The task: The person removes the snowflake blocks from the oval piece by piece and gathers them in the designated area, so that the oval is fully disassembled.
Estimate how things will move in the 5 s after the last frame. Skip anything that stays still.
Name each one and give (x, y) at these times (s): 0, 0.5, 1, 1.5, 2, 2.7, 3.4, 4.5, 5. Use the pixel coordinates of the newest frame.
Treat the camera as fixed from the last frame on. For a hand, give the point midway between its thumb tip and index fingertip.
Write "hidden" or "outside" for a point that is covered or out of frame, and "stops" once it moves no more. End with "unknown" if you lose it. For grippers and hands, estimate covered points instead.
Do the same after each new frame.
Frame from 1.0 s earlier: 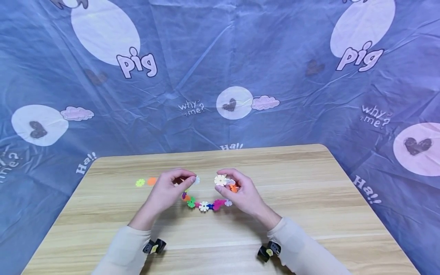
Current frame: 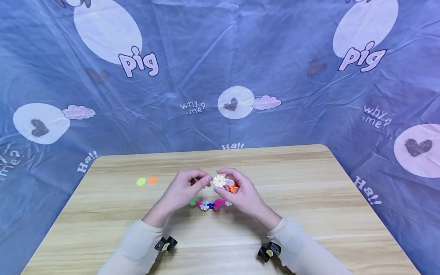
white snowflake block: (219, 181) (218, 182) (212, 179) (213, 177) (213, 179) (209, 180) (203, 177) (179, 173) (170, 175)
white snowflake block: (229, 183) (228, 184) (221, 179) (222, 177) (220, 178) stops
orange snowflake block: (233, 189) (233, 190) (227, 184) stops
left hand: (215, 182) (216, 186) (211, 182) (213, 180) (216, 182) (215, 183) (208, 179) (179, 172) (169, 174)

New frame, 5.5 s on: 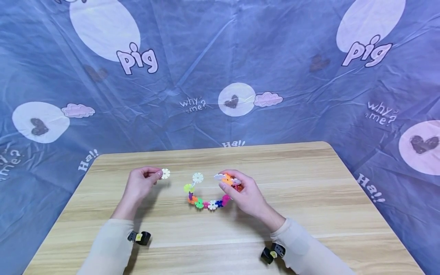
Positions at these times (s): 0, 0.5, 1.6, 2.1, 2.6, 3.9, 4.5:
left hand: (164, 174) (162, 177) (162, 176) (164, 174) (172, 174) (207, 179) (217, 181)

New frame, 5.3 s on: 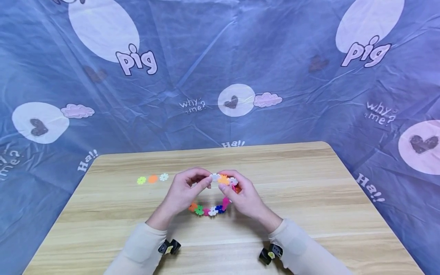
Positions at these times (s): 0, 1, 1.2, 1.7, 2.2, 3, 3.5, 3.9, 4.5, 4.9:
white snowflake block: (215, 177) (214, 179) (213, 180) (202, 176) (190, 171) (180, 171) (177, 172) (176, 175) stops
left hand: (215, 180) (221, 183) (220, 182) (205, 176) (189, 170) (179, 170) (177, 171) stops

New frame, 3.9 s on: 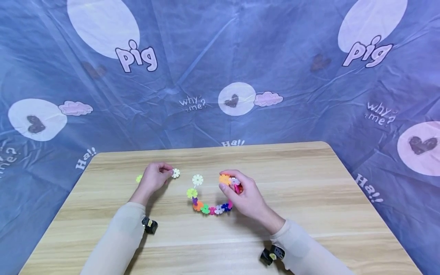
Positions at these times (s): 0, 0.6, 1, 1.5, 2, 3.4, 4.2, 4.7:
orange snowflake block: (225, 180) (224, 179) (224, 180) (224, 180) (225, 180) (222, 181) (212, 177) (212, 177)
left hand: (175, 173) (174, 173) (174, 172) (178, 169) (191, 171) (222, 183) (210, 179) (219, 180)

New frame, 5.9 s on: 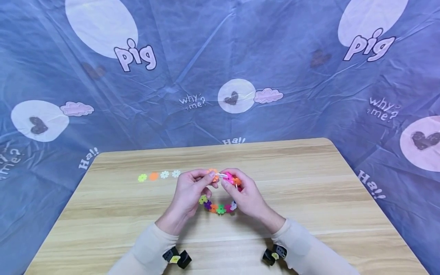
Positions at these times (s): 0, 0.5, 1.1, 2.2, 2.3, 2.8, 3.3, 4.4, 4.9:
orange snowflake block: (213, 176) (212, 176) (205, 176) (168, 179) (165, 180) (153, 182) (146, 186) stops
left hand: (219, 176) (219, 180) (209, 178) (167, 177) (165, 177) (153, 181) (145, 184) (143, 190) (141, 189)

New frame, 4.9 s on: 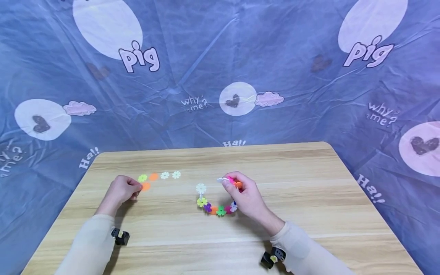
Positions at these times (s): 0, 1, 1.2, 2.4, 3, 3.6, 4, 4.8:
left hand: (141, 190) (161, 175) (166, 175) (206, 182) (215, 182) (213, 182) (215, 183) (217, 181)

